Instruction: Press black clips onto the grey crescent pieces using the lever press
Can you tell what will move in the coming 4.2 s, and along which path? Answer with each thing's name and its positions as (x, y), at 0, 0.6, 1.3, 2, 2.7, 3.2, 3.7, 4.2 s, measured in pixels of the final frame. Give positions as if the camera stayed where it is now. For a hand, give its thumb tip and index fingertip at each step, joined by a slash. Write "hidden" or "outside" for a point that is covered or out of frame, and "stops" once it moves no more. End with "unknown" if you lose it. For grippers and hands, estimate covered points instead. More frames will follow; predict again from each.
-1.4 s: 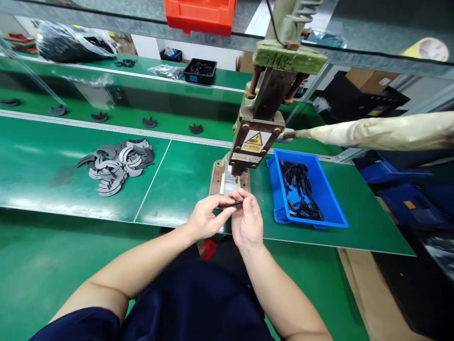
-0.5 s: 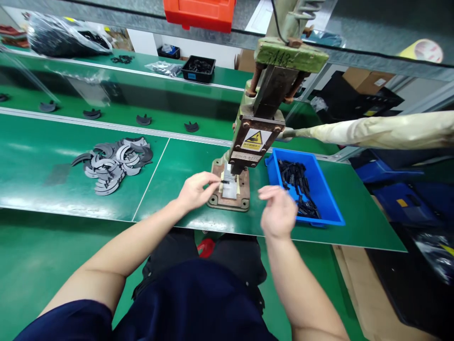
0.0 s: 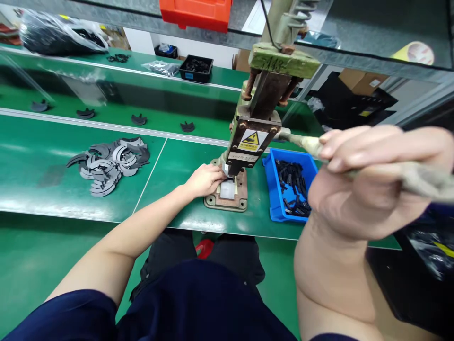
tape-wrapped press lever: (362, 161) (287, 182) stops
grey crescent piece: hidden hidden (151, 154) (207, 175) (221, 180) (224, 180) stops
left hand: (222, 180)/(225, 180) (201, 177)/(205, 172) (153, 158)/(148, 151) (210, 173)/(204, 175) (232, 178)/(224, 177) (229, 176)/(223, 178) (163, 166)/(160, 163) (154, 165)/(143, 163)
right hand: (386, 176)/(348, 170) (279, 219)/(279, 226) (281, 223)/(279, 226) (280, 224)/(277, 227) (280, 225)/(280, 227) (279, 225)/(278, 226) (278, 224)/(284, 225) (278, 223)/(283, 224)

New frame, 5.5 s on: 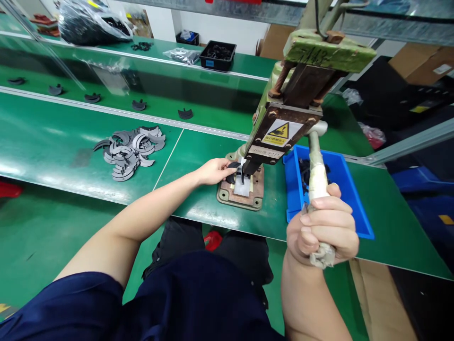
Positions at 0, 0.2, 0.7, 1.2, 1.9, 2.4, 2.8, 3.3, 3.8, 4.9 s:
tape-wrapped press lever: (318, 184) (318, 183) (319, 184) (349, 169) (431, 126) stops
black clip: hidden hidden hidden (244, 176) (248, 202) (241, 203) (247, 205) hidden hidden hidden
grey crescent piece: (243, 175) (243, 175) (243, 175) (242, 173) (242, 200) (232, 203) (235, 200) (210, 119) (201, 112) (201, 112)
grey crescent piece: (232, 171) (233, 171) (233, 169) (234, 172) (228, 197) (229, 205) (232, 202) (210, 119) (201, 113) (201, 113)
left hand: (238, 171)/(231, 172) (239, 172)/(232, 172) (244, 172)/(231, 172) (241, 171)/(230, 175) (242, 195)/(229, 199) (235, 192)/(224, 193) (239, 193)/(230, 192) (213, 125)/(210, 132) (211, 140)/(206, 141) (246, 210)/(251, 193)

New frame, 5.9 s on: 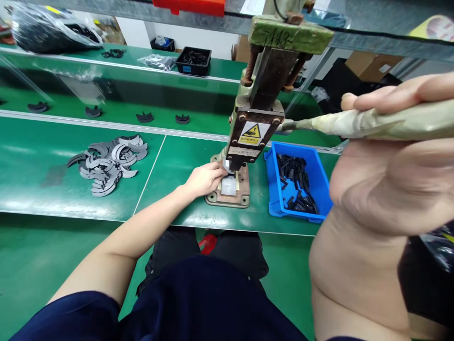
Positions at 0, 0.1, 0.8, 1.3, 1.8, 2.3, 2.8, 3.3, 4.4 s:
tape-wrapped press lever: (372, 124) (367, 137) (292, 174) stops
grey crescent piece: hidden hidden hidden (161, 158) (204, 172) (220, 172) (222, 175) (224, 175) (228, 174)
left hand: (223, 176)/(228, 176) (223, 176)/(229, 176) (181, 158)/(180, 152) (160, 163)/(159, 156) (203, 176)/(203, 173) (226, 169)/(217, 171) (234, 174)/(227, 172) (232, 173)/(228, 171) (221, 173)/(218, 178)
right hand: outside/(413, 88) (441, 148)/(392, 126) (281, 216)/(285, 220) (282, 217)/(285, 216) (280, 216)/(282, 219) (283, 218)/(281, 219) (284, 217)/(282, 220) stops

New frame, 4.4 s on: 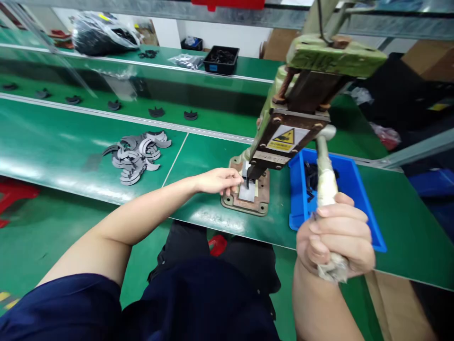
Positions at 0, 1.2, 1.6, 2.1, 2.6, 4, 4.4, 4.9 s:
tape-wrapped press lever: (327, 190) (325, 191) (325, 189) (324, 189) (324, 189) hidden outside outside
black clip: hidden hidden hidden hidden hidden (246, 182) (252, 207) (251, 208)
grey crescent piece: (247, 180) (247, 180) (247, 180) (247, 180) (247, 180) (243, 180) (247, 206) (242, 204)
grey crescent piece: hidden (215, 173) (228, 175) (237, 175) (236, 175) (233, 178) (235, 200) (234, 201)
left hand: (240, 178)/(236, 182) (215, 179)/(224, 169) (240, 177)/(233, 177) (243, 175)/(237, 173) (244, 174)/(236, 174) (242, 175)/(230, 177) (246, 199)/(232, 198) (243, 197)/(231, 196)

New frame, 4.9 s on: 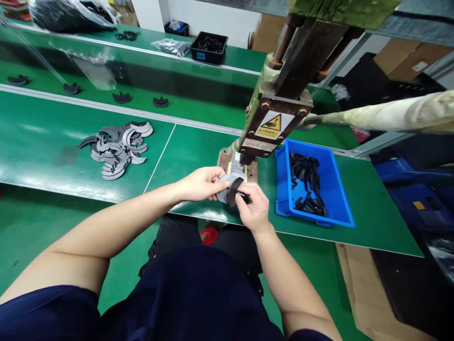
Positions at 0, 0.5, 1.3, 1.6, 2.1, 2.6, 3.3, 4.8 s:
tape-wrapped press lever: (387, 116) (387, 116) (387, 116) (387, 116) (387, 116) (387, 116) (387, 116) (309, 173)
grey crescent piece: (233, 191) (231, 198) (215, 108) stops
grey crescent piece: (226, 189) (229, 199) (215, 109) stops
black clip: hidden hidden hidden hidden (297, 193) (316, 183) (241, 199) (238, 169)
left hand: (235, 185)/(223, 184) (238, 190)/(225, 189) (213, 124)/(209, 122) (209, 138)/(206, 135) (207, 146)/(204, 144) (208, 151)/(203, 149) (238, 206)/(242, 198) (233, 168)/(236, 170)
right hand: (236, 196)/(237, 191) (236, 204)/(234, 199) (294, 204)/(298, 191) (285, 202)/(287, 191) (288, 197)/(292, 193) (317, 180)/(317, 184) (245, 205)/(252, 192) (303, 219)/(295, 221)

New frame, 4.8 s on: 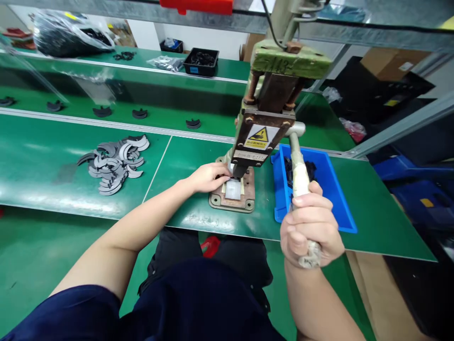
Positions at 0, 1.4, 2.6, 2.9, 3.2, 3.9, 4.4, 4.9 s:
grey crescent piece: hidden (209, 177) (228, 177) (233, 177) stops
grey crescent piece: hidden (163, 153) (163, 153) (163, 153) (160, 150) (193, 149) (193, 158) (220, 174)
left hand: (229, 177)/(232, 179) (209, 178)/(213, 176) unknown

